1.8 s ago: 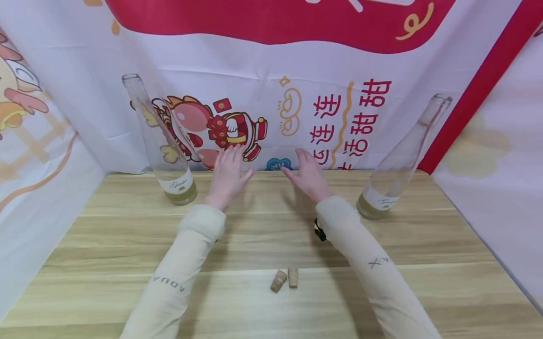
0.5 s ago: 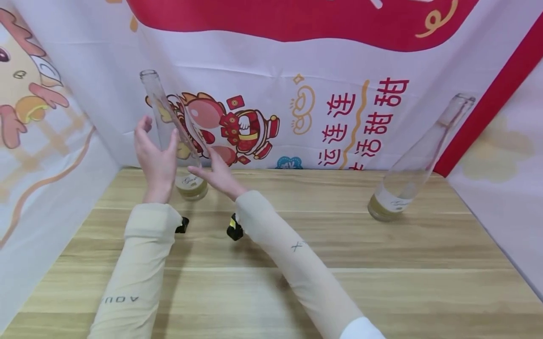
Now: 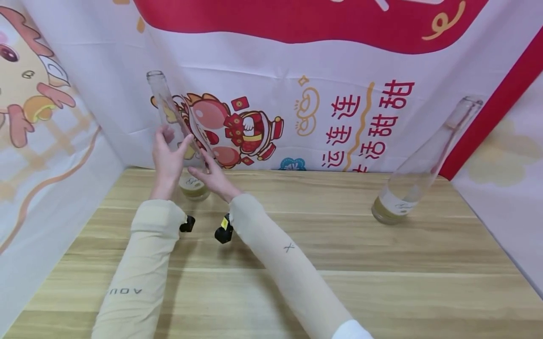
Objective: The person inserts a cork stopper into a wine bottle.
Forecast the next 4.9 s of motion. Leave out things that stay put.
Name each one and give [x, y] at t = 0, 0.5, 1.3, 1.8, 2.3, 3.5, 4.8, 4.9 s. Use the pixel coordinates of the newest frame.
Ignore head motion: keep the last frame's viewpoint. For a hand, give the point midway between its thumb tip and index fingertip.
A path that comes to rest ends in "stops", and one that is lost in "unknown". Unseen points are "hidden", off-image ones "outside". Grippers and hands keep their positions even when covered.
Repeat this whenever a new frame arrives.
clear glass wine bottle: [181, 144] [183, 150] [206, 160] [234, 184] [247, 206] [248, 212] stops
tan cork stopper: [292, 281] [292, 281] [292, 281] [292, 281] [292, 281] [292, 281] [289, 273] [290, 265]
left hand: [177, 129] [179, 134] [210, 153] [239, 182] [252, 202] [251, 212] stops
right hand: [192, 157] [192, 163] [211, 183] [235, 209] [243, 231] [267, 251] [286, 270] [286, 262]

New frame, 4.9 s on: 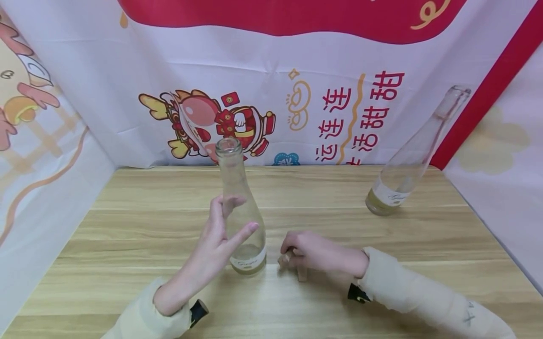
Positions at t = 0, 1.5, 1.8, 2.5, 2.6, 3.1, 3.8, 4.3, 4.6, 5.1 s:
tan cork stopper: [284, 260] [285, 152] [270, 141] [239, 118] [232, 122] [226, 132] [225, 139] stops
right hand: [281, 257] [273, 152] unknown

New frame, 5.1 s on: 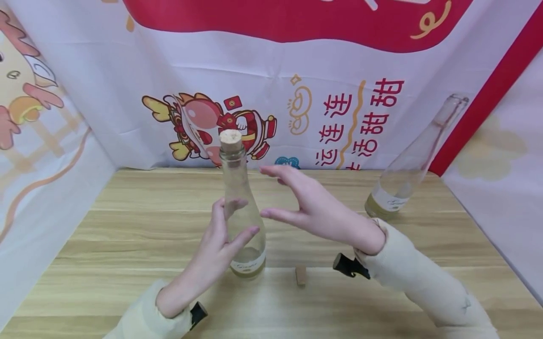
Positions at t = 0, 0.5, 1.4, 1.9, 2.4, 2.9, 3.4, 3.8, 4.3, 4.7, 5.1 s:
clear glass wine bottle: [242, 212] [242, 212] [241, 212] [218, 184] [201, 153] [194, 139] stops
tan cork stopper: [231, 142] [231, 142] [230, 142] [204, 110] [182, 69] [174, 63] [175, 69] stops
left hand: [244, 211] [244, 211] [244, 210] [221, 184] [203, 144] [195, 127] [193, 126] [192, 125] [186, 152] [197, 195] [221, 203]
right hand: [258, 191] [261, 226] [246, 244] [225, 221] [208, 181] [201, 163] [202, 162] [201, 163] [226, 182] [248, 199] [273, 209]

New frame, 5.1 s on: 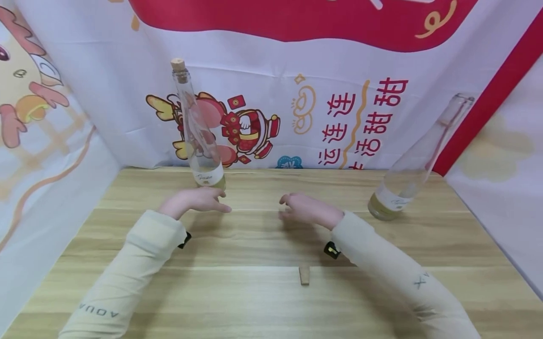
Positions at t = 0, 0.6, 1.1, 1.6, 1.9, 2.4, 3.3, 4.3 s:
clear glass wine bottle: [415, 162] [415, 162] [415, 162] [415, 162] [415, 162] [416, 163] [405, 160] [321, 166]
left hand: [225, 202] [258, 209] [288, 211] [336, 200] [358, 192] [385, 180] [386, 181] [307, 198]
right hand: [276, 208] [311, 221] [347, 217] [391, 178] [423, 157] [425, 145] [405, 143] [313, 153]

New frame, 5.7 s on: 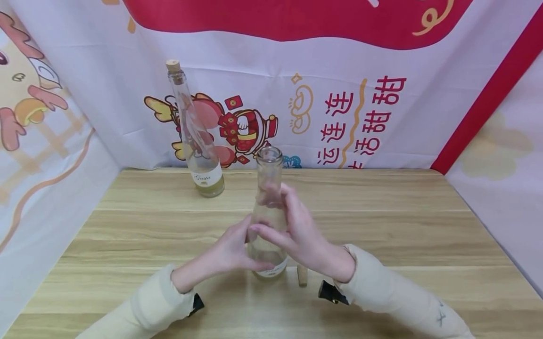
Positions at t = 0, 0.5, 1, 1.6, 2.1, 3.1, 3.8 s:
tan cork stopper: [302, 276] [302, 276] [302, 276] [303, 276] [301, 272] [308, 214] [311, 164]
right hand: [254, 207] [268, 224] [295, 244] [297, 265] [293, 269] [299, 212] [303, 163]

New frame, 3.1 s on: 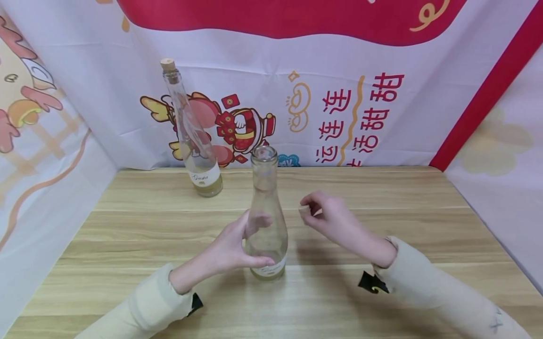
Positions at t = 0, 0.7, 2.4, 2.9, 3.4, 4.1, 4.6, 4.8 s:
clear glass wine bottle: [266, 214] [267, 214] [267, 214] [267, 215] [267, 214] [267, 215] [281, 215] [302, 203]
tan cork stopper: [305, 213] [307, 163] [262, 145] [264, 145] [266, 147] [266, 147] [290, 146] [317, 131]
left hand: [267, 235] [267, 236] [267, 236] [268, 237] [266, 241] [265, 251] [276, 253] [292, 244]
right hand: [297, 211] [299, 162] [257, 152] [260, 150] [269, 173] [257, 224] [267, 224] [285, 215]

